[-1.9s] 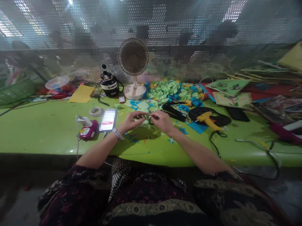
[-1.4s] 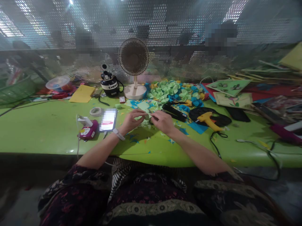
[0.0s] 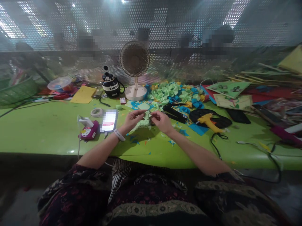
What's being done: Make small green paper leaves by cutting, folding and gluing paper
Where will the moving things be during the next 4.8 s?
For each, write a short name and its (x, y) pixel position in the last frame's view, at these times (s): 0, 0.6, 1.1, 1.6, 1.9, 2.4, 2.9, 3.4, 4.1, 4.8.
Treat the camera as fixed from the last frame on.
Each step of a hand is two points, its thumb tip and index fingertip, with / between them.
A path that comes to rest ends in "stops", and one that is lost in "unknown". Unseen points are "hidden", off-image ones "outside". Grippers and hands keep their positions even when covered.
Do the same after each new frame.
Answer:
folded light green paper: (147, 116) (148, 117) (150, 119) (151, 111) (151, 113) (147, 116) stops
left hand: (145, 115)/(147, 112) (145, 120)/(150, 116) (146, 122)/(153, 115) (142, 113)/(143, 105) (145, 116)/(147, 113) (145, 119)/(144, 121) (143, 121)/(143, 123) (143, 121)/(143, 123) (144, 120)/(143, 122) (149, 122)/(145, 120)
right hand: (151, 118)/(150, 116) (149, 122)/(147, 119) (150, 122)/(148, 120) (154, 114)/(154, 113) (153, 116)/(152, 114) (152, 119)/(151, 120) (152, 120)/(151, 122) (152, 121)/(151, 122) (149, 120)/(147, 122) (146, 126)/(146, 108)

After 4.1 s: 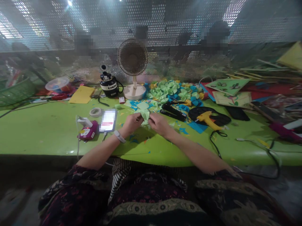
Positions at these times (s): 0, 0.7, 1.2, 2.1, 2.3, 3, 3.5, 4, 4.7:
left hand: (143, 119)/(142, 121) (148, 120)/(145, 119) (146, 113)/(146, 113) (145, 113)/(144, 120) (145, 113)/(144, 120) (141, 113)/(143, 109) (142, 115)/(145, 111) (143, 116)/(146, 113) (142, 115)/(146, 114)
right hand: (149, 119)/(147, 121) (145, 125)/(145, 107) (147, 124)/(143, 108) (148, 120)/(145, 115) (150, 118)/(146, 117) (152, 117)/(149, 118) (151, 117)/(148, 118) (151, 117)/(150, 121) (152, 114)/(149, 114)

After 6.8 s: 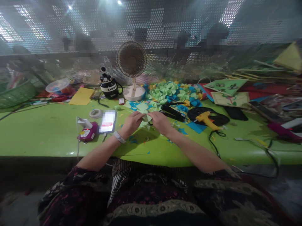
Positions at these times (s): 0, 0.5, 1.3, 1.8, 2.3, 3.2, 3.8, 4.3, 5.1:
left hand: (141, 117)/(146, 115) (143, 118)/(147, 116) (142, 118)/(145, 117) (143, 119)/(146, 118) (145, 121)/(147, 118) (154, 135)/(146, 112) (155, 140)/(147, 111) (146, 119)/(141, 104) unknown
right hand: (151, 117)/(146, 116) (151, 117)/(148, 116) (151, 118)/(147, 117) (150, 119)/(147, 118) (151, 119)/(147, 117) (143, 129)/(144, 109) (138, 136)/(144, 108) (149, 120)/(145, 110) (149, 118)/(151, 121)

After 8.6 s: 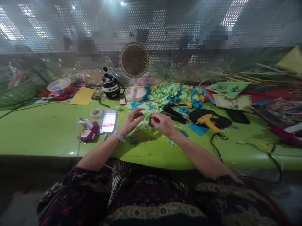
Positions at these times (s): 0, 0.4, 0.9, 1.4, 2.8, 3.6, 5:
yellow hot glue gun: (208, 121) (208, 121) (208, 121) (208, 121) hidden (217, 109) (177, 106)
tiny green paper leaf: hidden hidden (151, 118) (147, 117) (140, 118) (141, 118) (142, 116)
left hand: (145, 117)/(144, 111) (145, 118)/(147, 115) (142, 115)/(143, 109) (145, 120)/(145, 120) (141, 119)/(138, 121) (141, 119)/(138, 123) (142, 116)/(140, 119)

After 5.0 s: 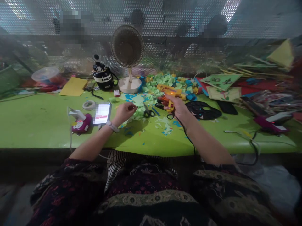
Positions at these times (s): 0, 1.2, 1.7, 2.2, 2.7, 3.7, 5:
yellow hot glue gun: (170, 95) (161, 102) (155, 107) (154, 107) (154, 107) (154, 107) (157, 105)
right hand: (163, 95)/(164, 94) (154, 109)/(155, 108) (149, 114)/(152, 114) (148, 114)/(148, 111) (148, 113)/(148, 109) (148, 114)/(147, 109) (150, 110)/(153, 114)

